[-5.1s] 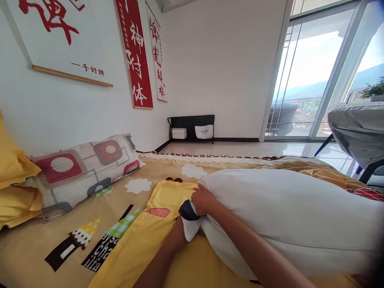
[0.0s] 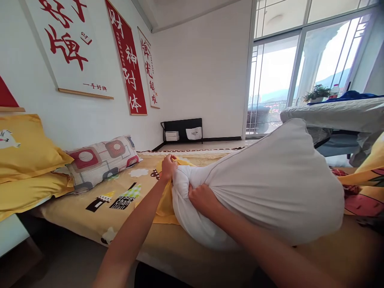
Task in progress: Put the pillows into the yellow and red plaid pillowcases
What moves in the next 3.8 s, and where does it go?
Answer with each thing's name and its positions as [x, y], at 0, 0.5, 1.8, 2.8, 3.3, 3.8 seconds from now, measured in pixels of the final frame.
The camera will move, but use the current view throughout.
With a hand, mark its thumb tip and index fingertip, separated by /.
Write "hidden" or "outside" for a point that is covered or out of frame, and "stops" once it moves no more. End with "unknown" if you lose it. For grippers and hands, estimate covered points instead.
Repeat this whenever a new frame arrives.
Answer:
white pillow: [264, 188] [260, 190] [295, 192] [261, 185] [255, 189] [257, 191]
yellow pillowcase with carrot print: hidden [161, 183] [165, 178] [177, 107] [188, 127] [193, 129]
right hand: [193, 193]/[190, 188] [204, 181]/[199, 176] [227, 172]/[227, 175] [266, 140]/[257, 135] [254, 147]/[251, 143] [263, 151]/[260, 146]

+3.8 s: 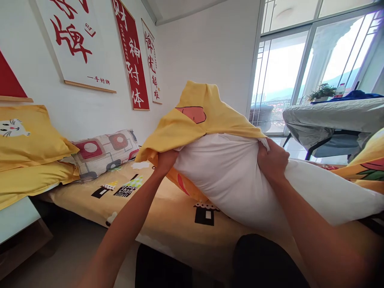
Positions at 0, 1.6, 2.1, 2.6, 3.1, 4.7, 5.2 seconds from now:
white pillow: [252, 180] hidden [216, 167] [221, 158] [221, 164] [225, 153] [220, 167]

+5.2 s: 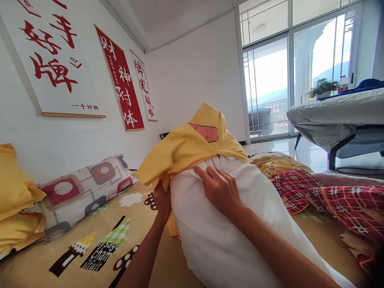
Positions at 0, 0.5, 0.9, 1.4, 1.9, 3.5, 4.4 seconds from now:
white pillow: [234, 216] [247, 221] [245, 234] [253, 209] [269, 224] [284, 234] [277, 221]
yellow pillowcase with carrot print: [189, 146] [184, 163] [166, 175] [156, 158] [159, 203] [166, 199] [154, 189]
left hand: [170, 183]/[168, 180] [187, 213]/[193, 223] [185, 233]/[190, 244] [194, 214]/[196, 209] [192, 195]/[189, 184] [223, 194]/[226, 184] [191, 179]/[190, 188]
right hand: [208, 175]/[197, 171] [195, 191]/[194, 194] [234, 173]/[229, 171] [219, 160]/[213, 162] [216, 202]/[207, 204] [201, 193]/[199, 187] [233, 197]/[214, 187]

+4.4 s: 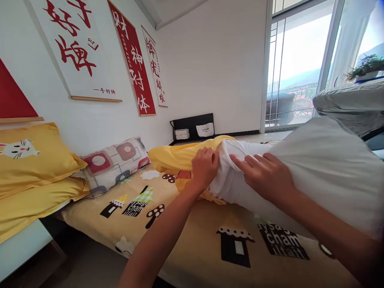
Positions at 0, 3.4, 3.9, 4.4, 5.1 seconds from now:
white pillow: [288, 176] [241, 152] [222, 190] [225, 210] [221, 204]
yellow pillowcase with carrot print: [180, 160] hidden [222, 159] stops
right hand: [252, 162]/[235, 156] [245, 175]/[233, 172] [226, 210]/[208, 202] [217, 246]/[201, 231] [222, 239]/[203, 223]

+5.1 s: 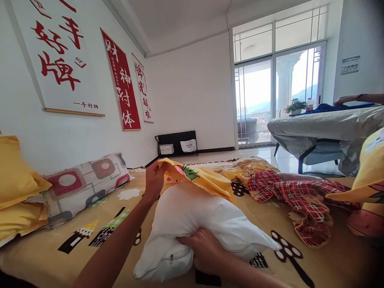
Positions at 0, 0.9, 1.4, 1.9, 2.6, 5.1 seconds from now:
white pillow: [195, 220] [202, 236] [202, 236] [202, 236] [202, 236] [203, 211]
yellow pillowcase with carrot print: [192, 176] [185, 176] [199, 176] [198, 186] [200, 175] [202, 175]
left hand: [167, 162]/[170, 165] [150, 168]/[151, 173] [166, 216]/[168, 214] [139, 195]/[139, 198] [150, 159]/[149, 164] [209, 200]/[209, 208]
right hand: [195, 258]/[178, 243] [222, 185]/[220, 187] [241, 147]/[236, 141] [267, 163]/[254, 161] unknown

